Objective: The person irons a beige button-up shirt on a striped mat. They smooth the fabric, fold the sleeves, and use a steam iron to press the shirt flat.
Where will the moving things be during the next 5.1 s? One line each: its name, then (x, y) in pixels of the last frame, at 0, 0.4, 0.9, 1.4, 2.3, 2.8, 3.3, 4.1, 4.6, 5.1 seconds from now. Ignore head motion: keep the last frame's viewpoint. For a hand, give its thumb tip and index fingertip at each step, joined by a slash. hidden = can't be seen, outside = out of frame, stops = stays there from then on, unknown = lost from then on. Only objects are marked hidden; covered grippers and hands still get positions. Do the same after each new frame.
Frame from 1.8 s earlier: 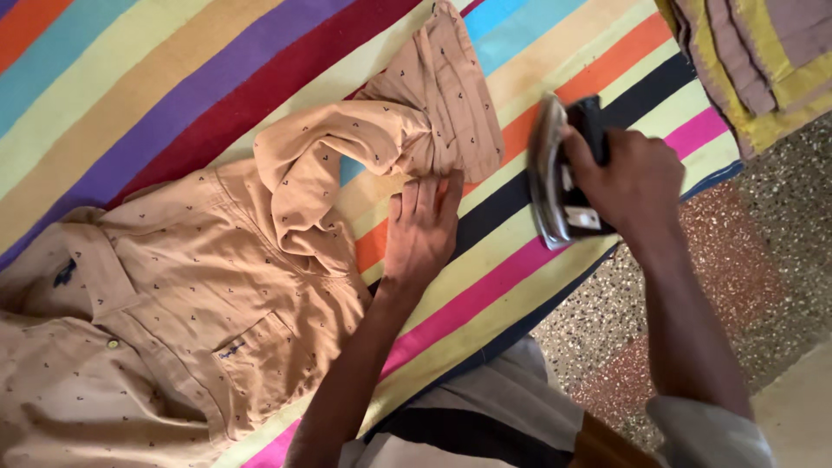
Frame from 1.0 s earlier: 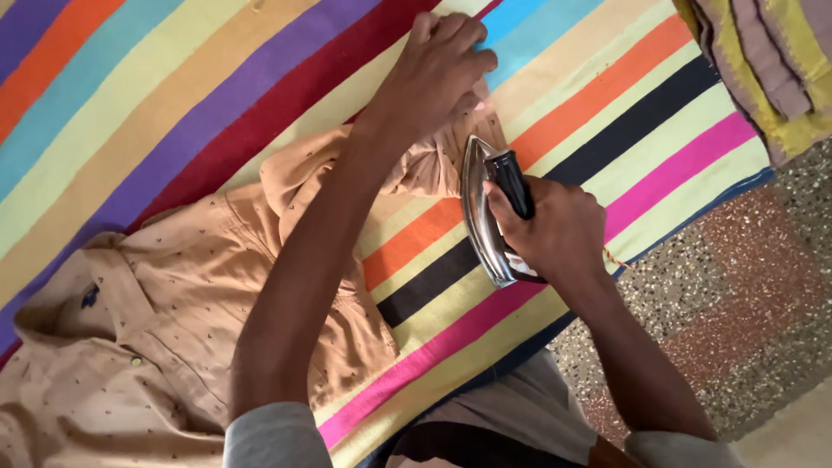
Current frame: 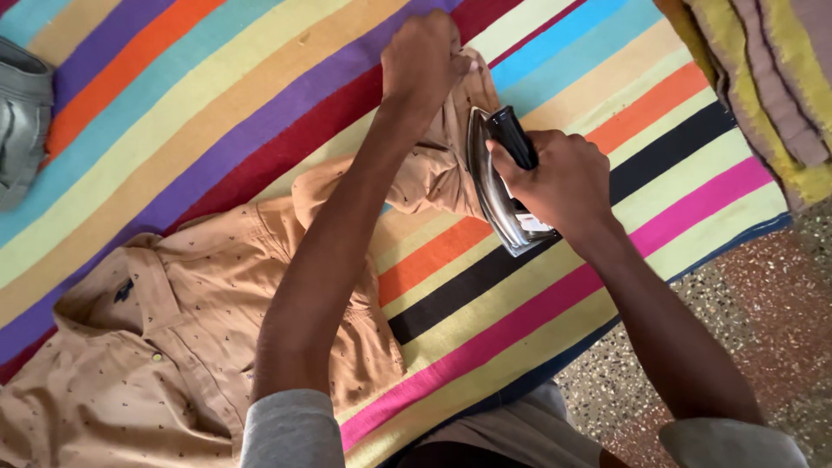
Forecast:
chrome iron with black handle: (510, 185) (499, 160) (504, 137) (490, 53) (489, 73) (505, 119) (533, 194) (524, 164) (513, 132) (502, 75)
beige patterned button-up shirt: (239, 315) (229, 307) (227, 302) (220, 296) (230, 311) (234, 329) (235, 332) (233, 309) (231, 302) (230, 302)
left hand: (475, 64)/(448, 48) (445, 63)/(437, 57) (450, 59)/(432, 51) (459, 115)/(464, 103) (511, 233)/(517, 212) (499, 237)/(509, 228) (455, 139)/(444, 115) (454, 56)/(444, 47) (446, 53)/(438, 49) (432, 48)/(416, 43)
right hand: (488, 147)/(520, 174) (477, 121)/(510, 146) (482, 85)/(522, 111) outside/(517, 12) (473, 8)/(509, 32) (487, 68)/(520, 84) (514, 158)/(542, 179) (502, 126)/(538, 148) (490, 83)/(529, 110) (484, 10)/(531, 33)

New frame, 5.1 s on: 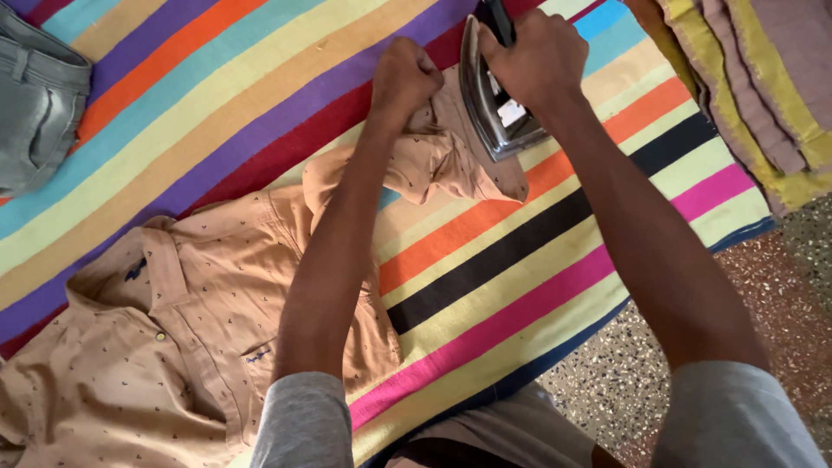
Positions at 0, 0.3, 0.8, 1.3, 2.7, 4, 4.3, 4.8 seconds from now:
chrome iron with black handle: (497, 87) (501, 106) (504, 138) (494, 127) (497, 77) (501, 71) (507, 92) (524, 151)
left hand: (436, 69)/(423, 64) (437, 78)/(427, 76) (434, 72)/(434, 72) (433, 68)/(431, 68) (446, 63)/(438, 64) (446, 66)/(438, 63) (447, 69)/(440, 67) (445, 77)/(439, 73)
right hand: (480, 31)/(521, 52) (484, 63)/(512, 89) (485, 107)/(523, 119) (468, 95)/(502, 98) (480, 17)/(518, 38) (486, 11)/(516, 41) (494, 36)/(524, 66) (510, 104)/(541, 126)

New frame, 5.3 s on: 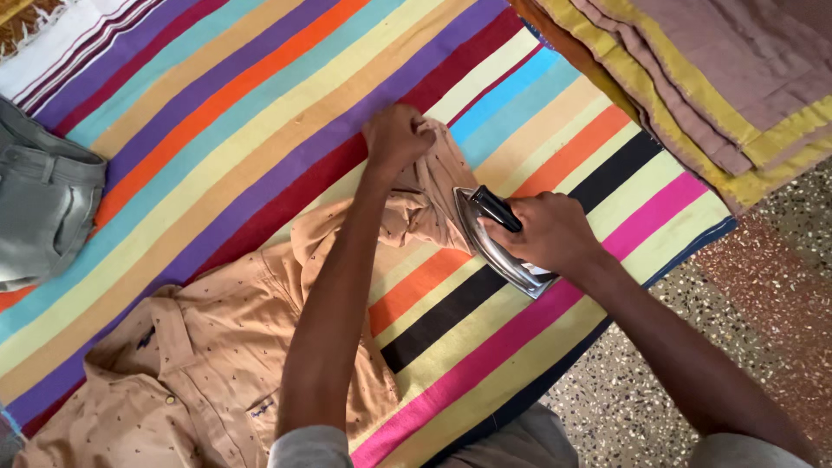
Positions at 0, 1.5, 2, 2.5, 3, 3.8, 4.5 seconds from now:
chrome iron with black handle: (507, 242) (486, 190) (486, 170) (503, 199) (498, 176) (492, 161) (446, 105)
beige patterned button-up shirt: (247, 343) (231, 354) (233, 361) (237, 364) (234, 357) stops
left hand: (428, 133)/(417, 134) (438, 139)/(422, 140) (422, 166)/(405, 159) (422, 171)/(404, 158) (422, 168)/(405, 152) (416, 140)/(409, 137) (414, 137)/(406, 134)
right hand: (482, 223)/(512, 230) (469, 184)/(502, 171) (465, 160)/(489, 141) (499, 208)/(500, 185) (480, 171)/(506, 151) (468, 148)/(502, 141) (420, 65)/(456, 70)

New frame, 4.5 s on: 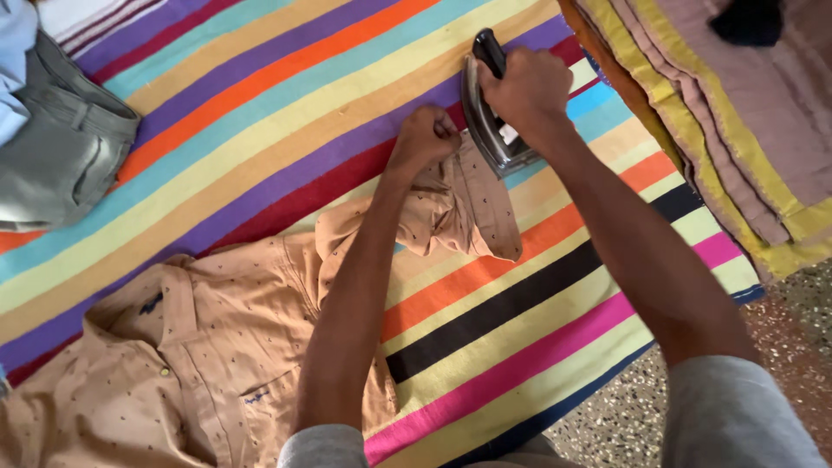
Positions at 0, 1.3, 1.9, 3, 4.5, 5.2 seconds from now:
chrome iron with black handle: (497, 110) (522, 219) (534, 246) (512, 189) (520, 199) (513, 186)
right hand: (479, 66)/(513, 76) (507, 185)/(535, 203) (515, 238)/(543, 230) (494, 171)/(519, 172) (501, 180)/(529, 181) (492, 167)/(525, 168)

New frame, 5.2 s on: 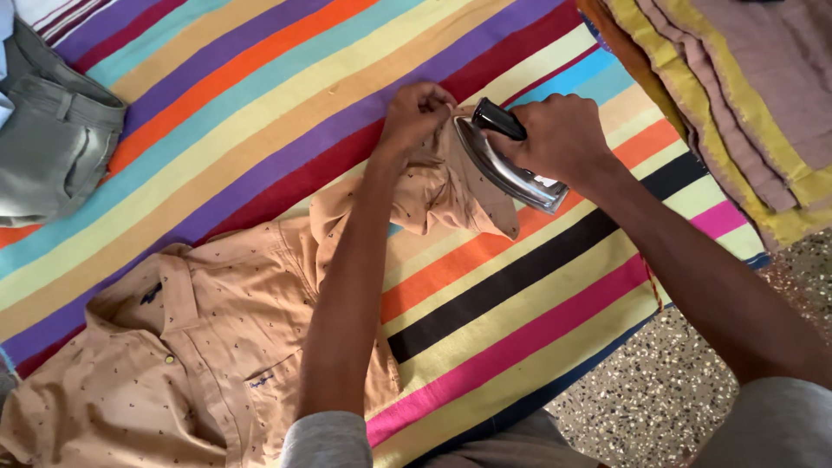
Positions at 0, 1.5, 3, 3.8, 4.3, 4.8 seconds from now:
chrome iron with black handle: (511, 156) (549, 224) (544, 260) (523, 267) (520, 263) (513, 233)
beige patterned button-up shirt: (247, 312) (260, 322) (254, 318) stops
left hand: (448, 109)/(450, 103) (469, 250)/(469, 233) (463, 272)/(473, 259) (464, 273)/(474, 260) (466, 274)/(475, 254) (473, 269)/(475, 257)
right hand: (489, 136)/(523, 136) (532, 239)/(564, 224) (528, 278)/(534, 251) (508, 237)/(541, 263) (508, 231)/(541, 256) (498, 196)/(528, 223)

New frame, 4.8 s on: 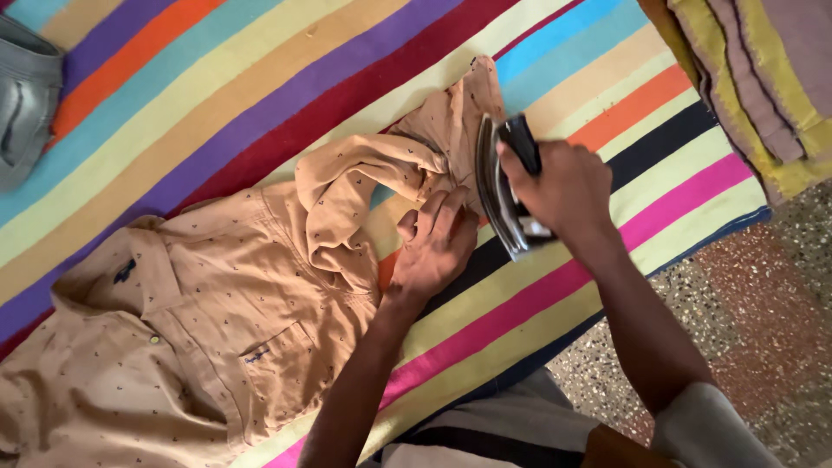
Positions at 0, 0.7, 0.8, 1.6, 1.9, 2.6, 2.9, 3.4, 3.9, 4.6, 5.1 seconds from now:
chrome iron with black handle: (512, 189) (508, 190) (505, 175) (512, 157) (498, 85) outside outside (460, 17) (472, 63) (507, 138) (503, 143)
beige patterned button-up shirt: (234, 286) (225, 286) (225, 283) (220, 289) (212, 288) (206, 287) (209, 280) (214, 285) (220, 281) (232, 277) (221, 274)
left hand: (470, 227)/(473, 215) (462, 62)/(449, 52) (456, 53)/(445, 45) (456, 189)/(462, 164) (481, 219)/(482, 197) (485, 208)/(499, 187) (482, 211)/(495, 190) (481, 214)/(495, 192) (480, 219)/(492, 196) (461, 202)/(470, 182) (448, 57)/(427, 54)
right hand: (498, 149)/(528, 178) (490, 155)/(526, 185) (486, 137)/(519, 165) (501, 110)/(526, 141) (480, 30)/(519, 65) outside outside outside (454, 2)/(488, 34) (486, 94)/(520, 123) (479, 106)/(519, 123)

